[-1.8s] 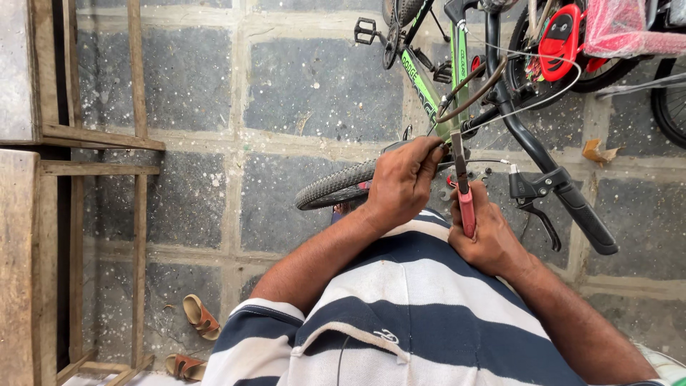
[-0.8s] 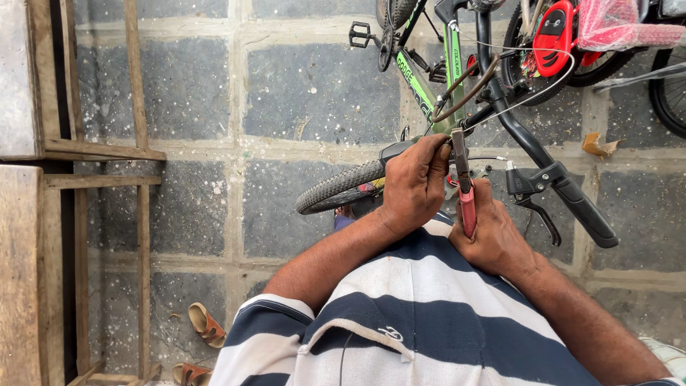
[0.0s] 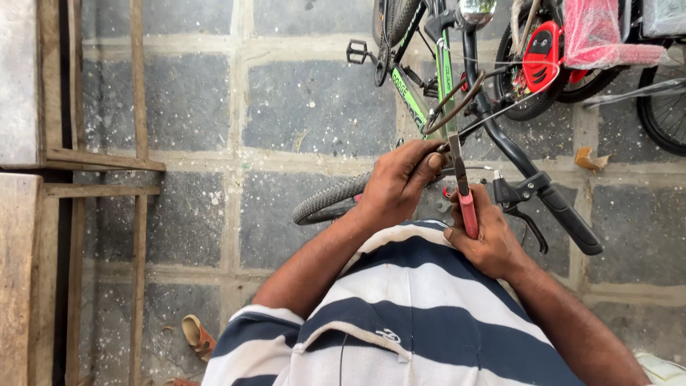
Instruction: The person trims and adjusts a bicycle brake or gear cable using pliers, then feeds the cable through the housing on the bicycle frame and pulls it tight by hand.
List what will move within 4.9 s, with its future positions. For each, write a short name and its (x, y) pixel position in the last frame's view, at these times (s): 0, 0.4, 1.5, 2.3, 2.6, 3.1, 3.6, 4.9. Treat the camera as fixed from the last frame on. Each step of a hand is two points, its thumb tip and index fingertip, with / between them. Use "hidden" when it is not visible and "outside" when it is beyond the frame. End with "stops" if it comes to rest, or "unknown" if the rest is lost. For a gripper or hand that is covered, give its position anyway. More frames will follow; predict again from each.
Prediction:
red-handled pliers: (463, 188) (460, 190) (480, 169) (493, 168) (479, 176) (455, 189) (458, 201) (461, 198)
black-sheathed brake cable: (445, 143) (443, 146) (394, 166) (391, 159) (398, 157) (428, 146) (428, 153) (441, 149)
left hand: (437, 159)/(442, 146) (439, 154)/(439, 147) (389, 170)/(384, 168) (320, 186)/(318, 181) (323, 195)/(324, 189) (423, 153)/(422, 142) (423, 160)/(430, 152) (435, 160)/(436, 148)
right hand: (450, 231)/(456, 199) (453, 233)/(455, 204) (458, 213)/(465, 186) (470, 209)/(476, 184) (460, 218)/(465, 193) (444, 233)/(444, 195) (455, 248)/(444, 212) (459, 237)/(459, 206)

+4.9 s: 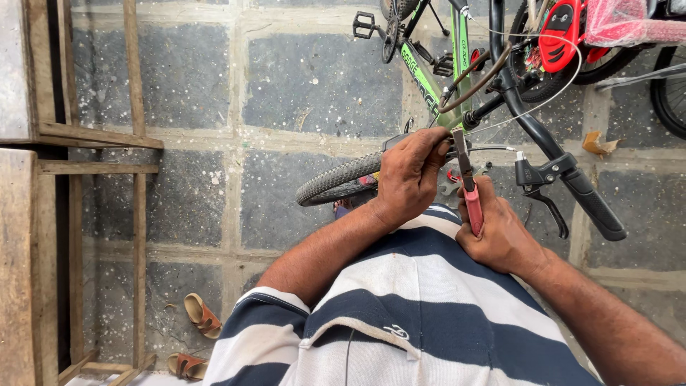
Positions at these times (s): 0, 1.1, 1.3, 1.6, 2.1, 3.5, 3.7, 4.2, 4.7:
red-handled pliers: (468, 184) (481, 175) (479, 173) (478, 176) (482, 173) (482, 173) (481, 173) (485, 171) (496, 165)
black-sheathed brake cable: (451, 133) (467, 119) (464, 120) (464, 123) (464, 118) (465, 120) (463, 119) (470, 116) (481, 103)
left hand: (446, 145)/(447, 131) (460, 137)/(460, 125) (456, 134)/(457, 124) (457, 132)/(457, 125) (458, 130)/(457, 120) (459, 128)/(459, 120) (458, 129)/(456, 119) (463, 128)/(465, 117) (473, 124)/(472, 112)
right hand: (464, 225)/(466, 193) (471, 217)/(481, 185) (460, 221)/(468, 187) (460, 220)/(464, 190) (473, 217)/(481, 183) (461, 220)/(464, 187) (469, 220)/(472, 188) (456, 216)/(463, 182) (474, 217)/(488, 180)

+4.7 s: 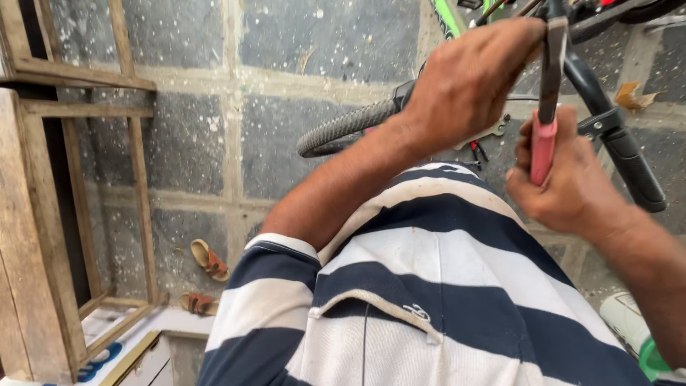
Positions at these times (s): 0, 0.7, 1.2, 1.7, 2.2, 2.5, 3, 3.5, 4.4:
red-handled pliers: (547, 113) (522, 113) (530, 108) (539, 110) (537, 108) (541, 110) (546, 114) (528, 113) (534, 108)
black-sheathed brake cable: (544, 30) (516, 36) (523, 32) (530, 33) (533, 36) (538, 38) (548, 40) (522, 37) (525, 37)
left hand: (533, 56)/(537, 39) (509, 51)/(511, 37) (517, 44)/(515, 40) (521, 47)/(522, 36) (521, 52)/(522, 41) (528, 53)/(528, 42) (539, 56)/(542, 44) (514, 48)/(510, 42) (519, 50)/(514, 44)
right hand: (510, 173)/(533, 131) (482, 162)/(496, 123) (505, 168)/(513, 134) (502, 167)/(515, 126) (500, 169)/(508, 127) (504, 168)/(512, 131) (514, 165)/(534, 126) (492, 171)/(504, 130) (503, 169)/(514, 133)

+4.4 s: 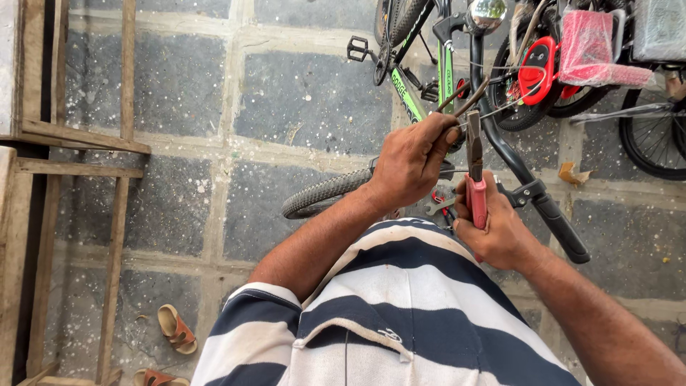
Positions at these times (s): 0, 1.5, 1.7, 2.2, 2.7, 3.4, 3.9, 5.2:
right hand: (458, 224)/(463, 195) (459, 232)/(460, 206) (464, 229)/(472, 200) (452, 221)/(459, 187) (465, 224)/(473, 194) (459, 222)/(460, 194) (453, 221)/(453, 185) (473, 225)/(479, 195)

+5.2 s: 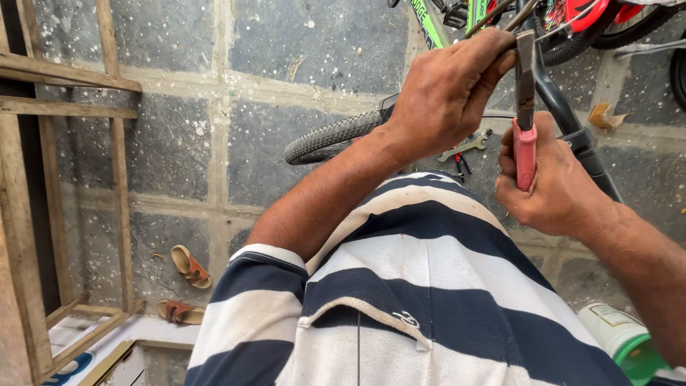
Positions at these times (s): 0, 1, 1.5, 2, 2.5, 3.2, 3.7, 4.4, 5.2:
red-handled pliers: (525, 118) (512, 117) (509, 115) (521, 109) (516, 111) (525, 105) (524, 110) (471, 102) (551, 49)
black-sheathed brake cable: (514, 45) (495, 48) (494, 45) (502, 40) (502, 34) (508, 34) (509, 32) outside (415, 96)
left hand: (511, 63)/(512, 49) (495, 62)/(495, 54) (490, 56)/(487, 51) (493, 49)/(490, 48) (495, 53)/(501, 44) (497, 46)/(499, 40) (505, 51)/(507, 41) outside (331, 136)/(332, 126)
right hand: (503, 180)/(516, 145) (499, 173)/(511, 135) (488, 175)/(496, 142) (488, 168)/(502, 125) (500, 170)/(511, 133) (491, 165)/(502, 124) (505, 172)/(517, 132) (446, 154)/(444, 106) (542, 60)/(523, 64)

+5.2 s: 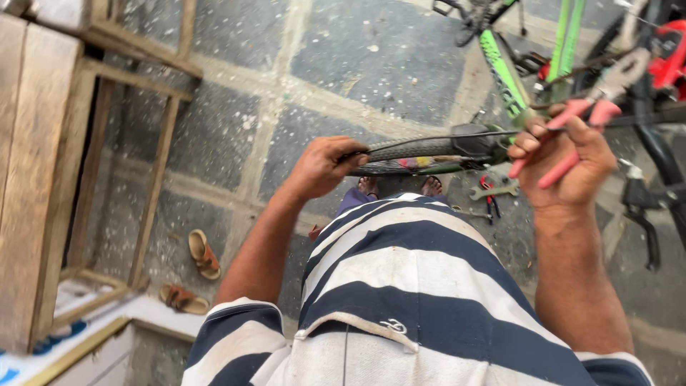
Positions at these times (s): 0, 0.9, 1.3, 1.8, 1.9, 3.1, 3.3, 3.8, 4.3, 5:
red-handled pliers: (584, 116) (531, 163) (533, 163) (541, 154) (539, 156) (555, 150) (545, 151) (538, 154) (527, 155) (507, 164)
black-sheathed brake cable: (450, 136) (456, 173) (450, 175) (432, 160) (430, 156) (438, 172) (434, 160) (442, 176) (452, 172) (447, 178)
left hand: (366, 159)/(367, 150) (405, 179)/(405, 167) (376, 153)/(378, 145) (341, 131)/(349, 129) (338, 130)/(343, 128) (357, 146)/(367, 132) (338, 133)/(347, 122) (354, 135)/(372, 136) (344, 133)/(353, 132) (340, 136)/(340, 161)
right hand: (574, 124)/(556, 125) (527, 160)/(515, 159) (528, 161)/(515, 160) (543, 159)/(521, 161) (541, 160)/(521, 161) (553, 156)/(533, 155) (539, 161)/(520, 159) (534, 162)/(516, 162) (514, 170)/(500, 161) (493, 172)/(485, 161)

